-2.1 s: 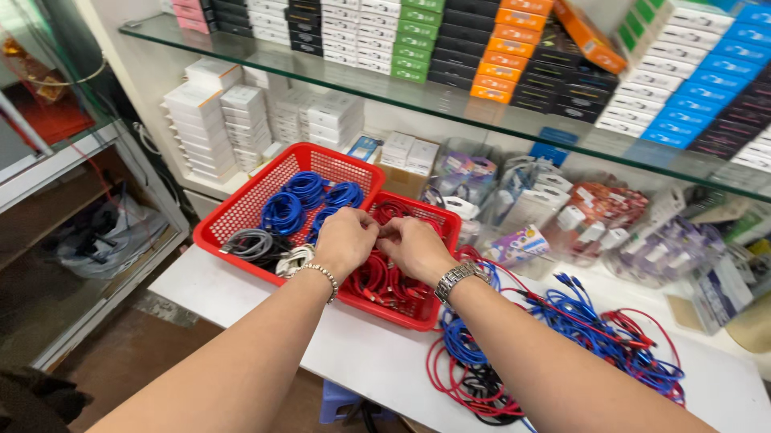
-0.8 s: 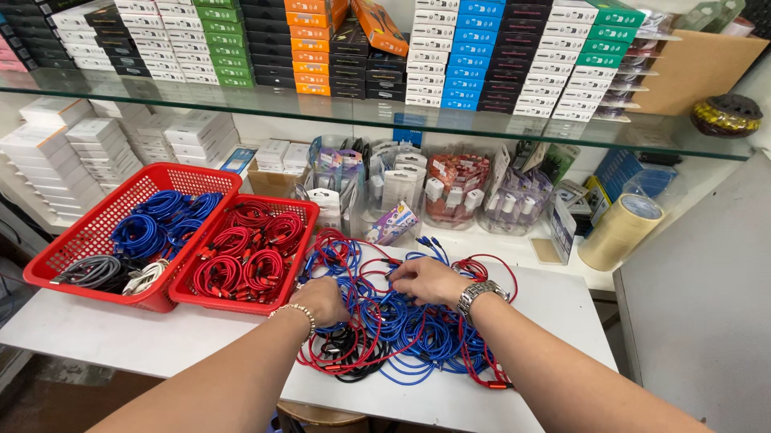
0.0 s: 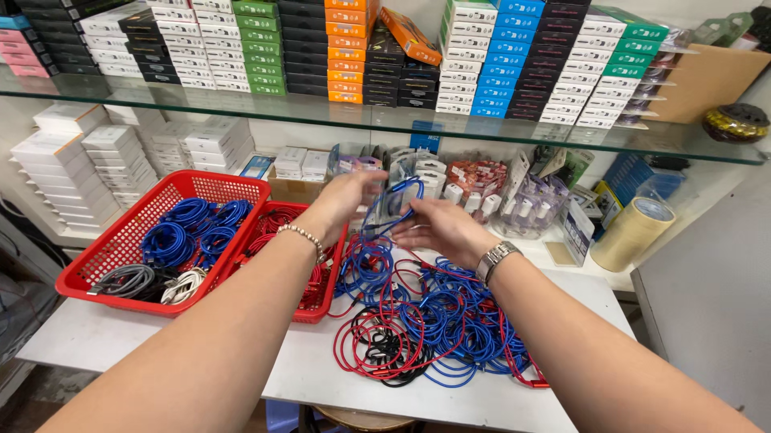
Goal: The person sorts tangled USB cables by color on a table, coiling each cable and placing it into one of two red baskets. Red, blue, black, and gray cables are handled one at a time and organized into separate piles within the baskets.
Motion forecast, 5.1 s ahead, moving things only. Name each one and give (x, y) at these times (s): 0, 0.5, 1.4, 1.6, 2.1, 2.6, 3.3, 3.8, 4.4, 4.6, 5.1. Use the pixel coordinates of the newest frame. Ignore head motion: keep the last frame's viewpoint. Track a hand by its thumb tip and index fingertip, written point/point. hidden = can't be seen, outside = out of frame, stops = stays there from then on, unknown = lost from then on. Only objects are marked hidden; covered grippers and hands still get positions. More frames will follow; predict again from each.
blue USB cable: (395, 202) (437, 177) (389, 230) (413, 214) (373, 169) (368, 180) (343, 266) (313, 211) (322, 205) (323, 202) (294, 198)
red USB cable: hidden hidden hidden hidden hidden (401, 257) (431, 216) (471, 248) (473, 240) stops
left hand: (371, 172)/(388, 179) (406, 204)/(425, 230) (334, 154)/(338, 160) (423, 201)/(419, 214) (317, 135)/(332, 141) (396, 202)/(399, 210) (328, 274)/(325, 281) (296, 196)/(310, 211) (305, 192)/(325, 201) (296, 185)/(313, 188) (251, 181)/(276, 185)
right hand: (413, 200)/(405, 216) (460, 164)/(453, 185) (434, 230)/(431, 230) (433, 205)/(427, 207) (423, 232)/(424, 240) (420, 180)/(401, 187) (464, 186)/(458, 175) (493, 279)/(486, 269) (423, 264)/(416, 255) (394, 273)/(395, 271) (395, 302)/(399, 293)

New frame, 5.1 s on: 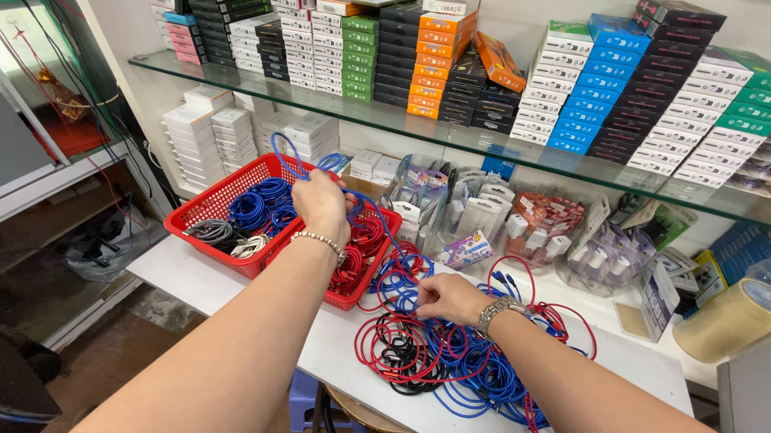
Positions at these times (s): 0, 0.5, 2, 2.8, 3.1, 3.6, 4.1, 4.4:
blue USB cable: (349, 195) (352, 194) (478, 226) (497, 250) (455, 252) (468, 222) (448, 207) (388, 257)
red USB cable: (512, 274) (452, 273) (525, 302) stops
left hand: (316, 172)/(336, 180) (298, 181)/(309, 185) (450, 230)/(448, 240) (491, 241)/(493, 259) (435, 210)/(445, 227) (454, 204)/(464, 228) (432, 186)/(452, 191) (426, 198)/(428, 208)
right hand: (419, 314)/(426, 307) (473, 279)/(483, 269) (548, 231)/(539, 235) (515, 254)/(515, 222) (494, 252)/(485, 278) (473, 242)/(471, 233) (484, 239)/(484, 251) (406, 289)/(399, 313)

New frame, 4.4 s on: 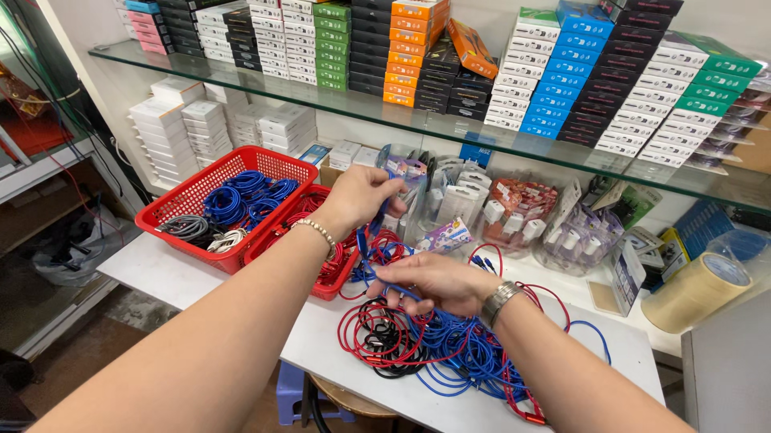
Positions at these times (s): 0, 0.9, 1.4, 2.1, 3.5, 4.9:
blue USB cable: (367, 241) (407, 236) (455, 229) (425, 222) (469, 241) (454, 202)
left hand: (403, 181)/(406, 192) (400, 184)/(414, 185) (453, 215)/(462, 239) (439, 204)/(446, 210) (482, 216)/(490, 243) (445, 163)/(456, 172)
right hand: (386, 271)/(381, 295) (423, 337)/(417, 339) (517, 203)/(506, 210) (447, 262)/(430, 279) (521, 209)/(510, 219) (511, 235)/(497, 246)

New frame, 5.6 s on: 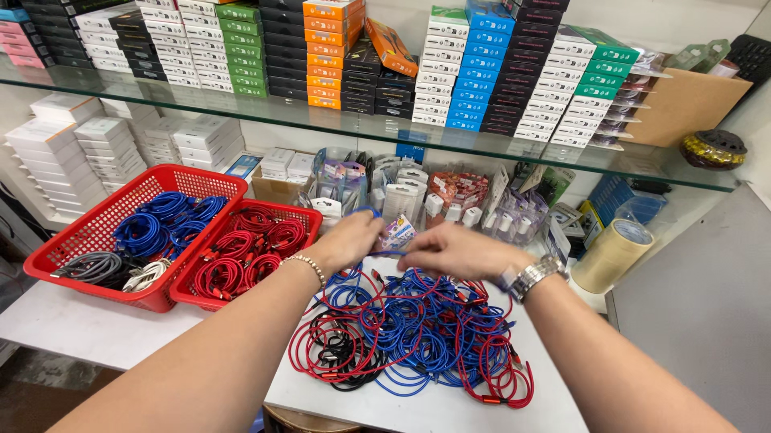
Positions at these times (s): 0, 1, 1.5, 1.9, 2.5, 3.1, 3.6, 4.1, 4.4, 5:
blue USB cable: (376, 235) (373, 219) (392, 223) (412, 232) (415, 230) (411, 218) (368, 210) (332, 216) (298, 229) (200, 207)
left hand: (388, 221)/(385, 235) (364, 175)/(374, 181) (396, 199)/(401, 219) (422, 209)/(428, 215) (406, 224)/(394, 214) (402, 215)/(412, 208) (358, 209)/(363, 205) (331, 205)/(334, 207) (292, 222)/(283, 216) (179, 209)/(184, 207)
right hand: (409, 263)/(404, 269) (376, 254)/(370, 248) (409, 213)/(409, 205) (431, 208)/(422, 215) (422, 219)/(430, 213) (441, 208)/(415, 212) (404, 201)/(392, 200) (359, 212)/(354, 219) (325, 213)/(322, 217) (220, 198)/(223, 193)

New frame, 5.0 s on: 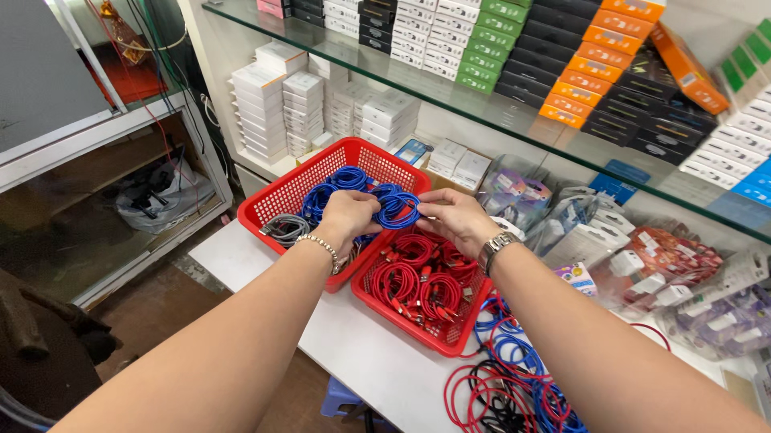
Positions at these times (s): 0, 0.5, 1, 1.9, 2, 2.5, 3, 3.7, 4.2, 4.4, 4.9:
blue USB cable: (395, 208) (367, 213) (373, 208) (373, 218) (370, 215) (367, 219) (370, 221) (378, 227) stops
left hand: (377, 206)/(379, 202) (355, 208)/(351, 206) (363, 202)/(348, 191) (349, 206)/(348, 220) (348, 203)/(348, 214) (353, 203)/(347, 209) (370, 220)/(363, 216) (385, 205)/(381, 205) (506, 258)/(502, 257) (573, 297)/(570, 295) (622, 343)/(614, 340)
right hand: (421, 206)/(421, 200) (384, 203)/(386, 203) (386, 208)/(390, 200) (400, 210)/(399, 209) (391, 208)/(386, 202) (382, 204)/(373, 205) (380, 221)/(377, 221) (399, 214)/(395, 211) (520, 271)/(515, 262) (592, 314)/(583, 305) (626, 428)/(611, 421)

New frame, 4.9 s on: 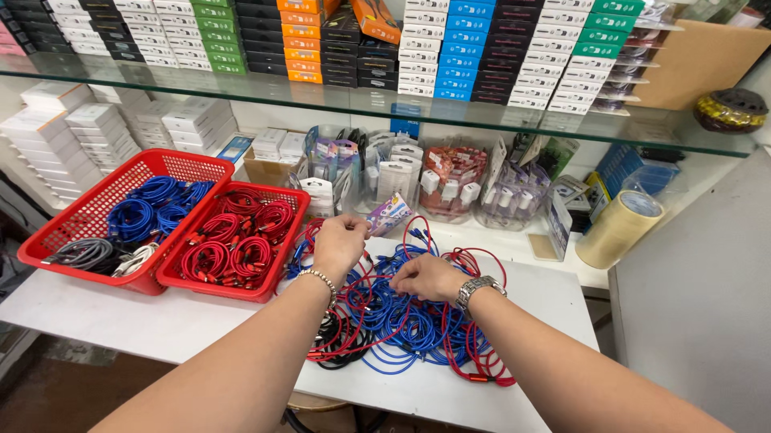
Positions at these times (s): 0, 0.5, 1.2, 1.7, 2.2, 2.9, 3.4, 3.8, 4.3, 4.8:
red USB cable: (417, 238) (368, 260) (445, 203) (493, 190) (445, 206) (437, 182) (419, 190) (388, 194) (340, 185) (316, 178)
left hand: (365, 226)/(366, 227) (326, 242)/(330, 247) (438, 241)/(451, 236) (435, 191)/(437, 199) (421, 177)/(424, 184) (372, 180)/(377, 196) (393, 201)/(400, 219) (365, 200)/(372, 227) (325, 171)/(339, 193) (267, 130)/(291, 128)
right hand: (400, 287)/(394, 287) (361, 292)/(362, 279) (461, 185)/(445, 165) (553, 195)/(543, 192) (483, 218)/(483, 194) (494, 194)/(493, 192) (444, 185)/(440, 192) (422, 183)/(420, 194) (353, 194)/(345, 188) (332, 195)/(319, 205)

